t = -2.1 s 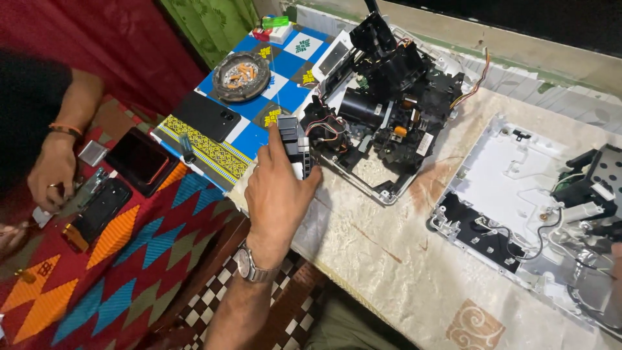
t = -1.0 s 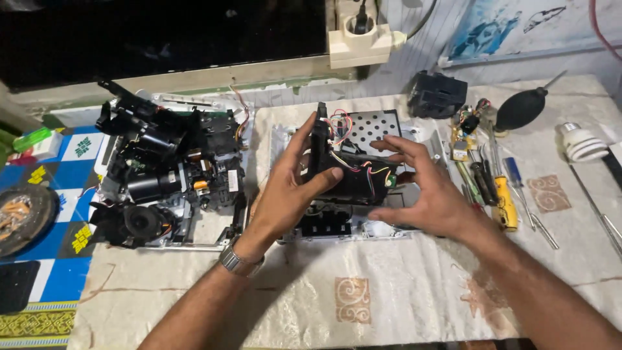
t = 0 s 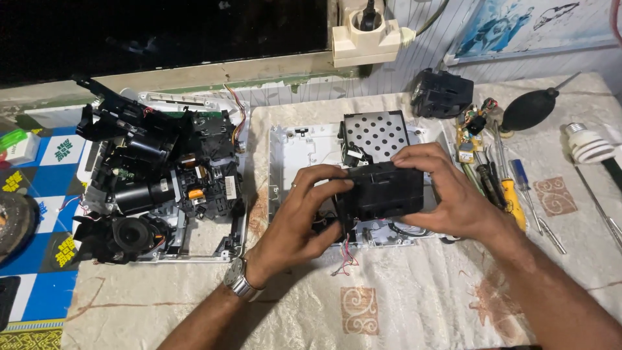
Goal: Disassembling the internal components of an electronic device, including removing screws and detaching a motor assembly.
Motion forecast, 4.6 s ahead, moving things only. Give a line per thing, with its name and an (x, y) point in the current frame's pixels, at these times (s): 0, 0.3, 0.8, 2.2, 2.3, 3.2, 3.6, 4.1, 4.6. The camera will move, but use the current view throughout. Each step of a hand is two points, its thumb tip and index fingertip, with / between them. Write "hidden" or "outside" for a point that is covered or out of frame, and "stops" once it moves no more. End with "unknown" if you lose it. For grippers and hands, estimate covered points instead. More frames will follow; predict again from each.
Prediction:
black plastic housing with coloured wires: (379, 194) (380, 195) (374, 192) (438, 192) (438, 188) (450, 187) (444, 183) (443, 178) (439, 180)
left hand: (340, 221)/(349, 186) (345, 227)/(336, 162) (331, 192)/(319, 157) (342, 214)/(349, 209) (346, 215)/(350, 208) (403, 203)/(404, 199) (398, 197)/(403, 192) (394, 208)/(413, 200) (399, 213)/(406, 215)
right hand: (394, 211)/(395, 160) (400, 222)/(398, 162) (414, 188)/(391, 170) (469, 172)/(447, 125) (473, 173)/(452, 121) (485, 180)/(456, 125) (472, 180)/(453, 123) (467, 179)/(447, 124) (460, 181)/(443, 126)

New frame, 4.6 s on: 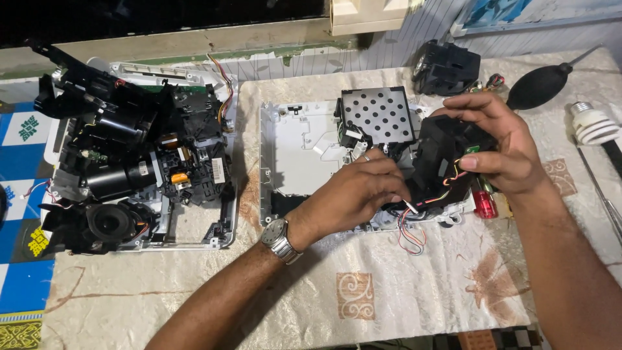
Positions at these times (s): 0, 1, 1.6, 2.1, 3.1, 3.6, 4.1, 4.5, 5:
left hand: (402, 198)/(409, 200) (397, 193)/(404, 199) (395, 194)/(417, 196) (380, 201)/(411, 198) (380, 198)/(400, 201) (374, 200)/(408, 194) (395, 196)/(413, 187) (401, 199)/(408, 195) (384, 194)/(404, 191)
right hand: (468, 164)/(451, 104) (456, 152)/(440, 102) (457, 150)/(439, 102) (455, 149)/(440, 101) (453, 148)/(439, 101) (446, 153)/(437, 101) (451, 147)/(445, 96) (453, 145)/(450, 92) (465, 150)/(473, 84)

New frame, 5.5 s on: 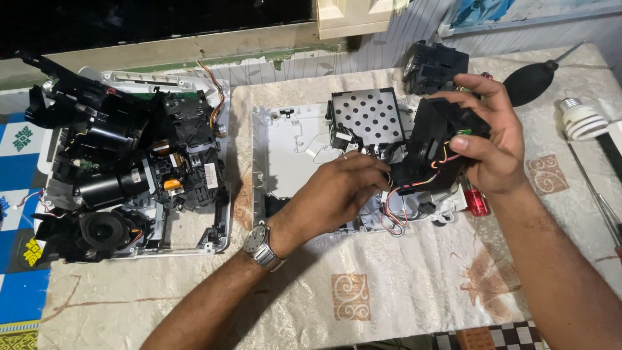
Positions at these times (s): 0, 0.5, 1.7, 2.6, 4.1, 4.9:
black plastic housing with coloured wires: (435, 148) (435, 146) (432, 151) (435, 148) (428, 153) (420, 162)
left hand: (376, 192)/(386, 193) (387, 204)/(387, 193) (389, 214)/(385, 177) (393, 203)/(387, 179) (377, 176)/(380, 170) (377, 191)/(378, 177)
right hand: (457, 141)/(461, 81) (454, 138)/(458, 80) (453, 147)/(458, 85) (456, 143)/(462, 81) (455, 154)/(456, 88) (443, 173)/(447, 105)

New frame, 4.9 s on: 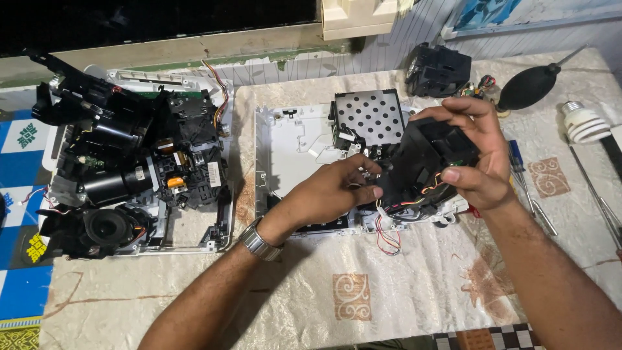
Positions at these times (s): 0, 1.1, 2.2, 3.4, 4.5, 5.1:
black plastic housing with coloured wires: (424, 163) (411, 158) (406, 157) (406, 158) (411, 160) (411, 164)
left hand: (381, 192)/(381, 178) (366, 177)/(368, 169) (354, 172)/(369, 171) (359, 180)/(353, 183) (369, 183)/(360, 186) (362, 178)/(364, 178)
right hand: (447, 174)/(451, 107) (376, 211)/(390, 185) (377, 206)/(373, 203) (383, 201)/(378, 203) (379, 207)/(387, 208) (375, 209)/(376, 203)

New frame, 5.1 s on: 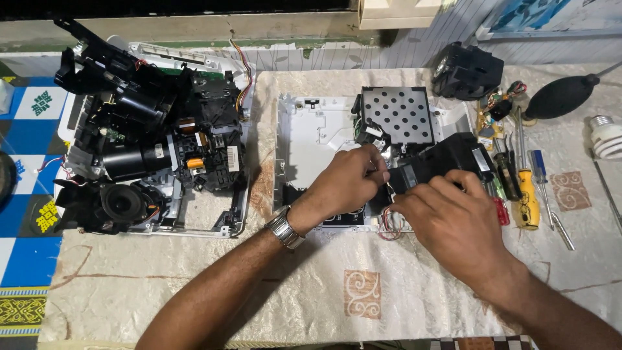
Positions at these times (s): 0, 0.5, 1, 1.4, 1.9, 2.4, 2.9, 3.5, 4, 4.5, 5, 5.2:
black plastic housing with coloured wires: (437, 165) (437, 164) (436, 162) (438, 162) (437, 164) (436, 175) (438, 178) (435, 181) (433, 188) (431, 187) (429, 179) (428, 182)
left hand: (383, 176)/(385, 175) (386, 176)/(385, 178) (387, 179)/(387, 179) (384, 179)/(387, 179) (384, 177)/(383, 176) (379, 181)/(387, 181) (372, 183)/(389, 185) (372, 185)/(382, 183) (397, 196)/(386, 202) (398, 197)/(374, 210) (397, 196)/(380, 200) (402, 198)/(386, 199)
right hand: (395, 209)/(396, 202) (409, 201)/(397, 198) (421, 207)/(396, 191) (418, 206)/(396, 189) (395, 200)/(399, 202) (441, 168)/(456, 137) (447, 169)/(454, 130) (442, 175)/(447, 136) (437, 183)/(441, 144) (433, 180)/(439, 147) stops

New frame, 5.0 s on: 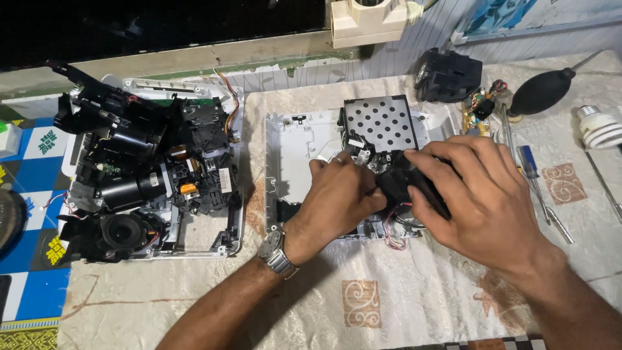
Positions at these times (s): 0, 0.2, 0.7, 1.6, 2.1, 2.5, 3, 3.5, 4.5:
black plastic housing with coloured wires: (406, 185) (405, 188) (404, 191) (407, 192) (404, 191) (405, 190) (419, 183) (440, 174) (439, 175)
left hand: (384, 202)/(368, 208) (390, 203)/(375, 206) (358, 211)/(365, 207) (375, 202)/(382, 206) (368, 196)/(376, 202) (369, 189)/(370, 191) (375, 194)/(390, 183) (393, 218)/(410, 187) (375, 201)/(383, 198)
right hand: (411, 182)/(411, 154) (409, 184)/(412, 154) (406, 189)/(404, 157) (407, 182)/(406, 158) (404, 184)/(403, 160) (407, 183)/(404, 159) (419, 169)/(422, 137) (440, 150)/(444, 122) (416, 121)/(423, 118)

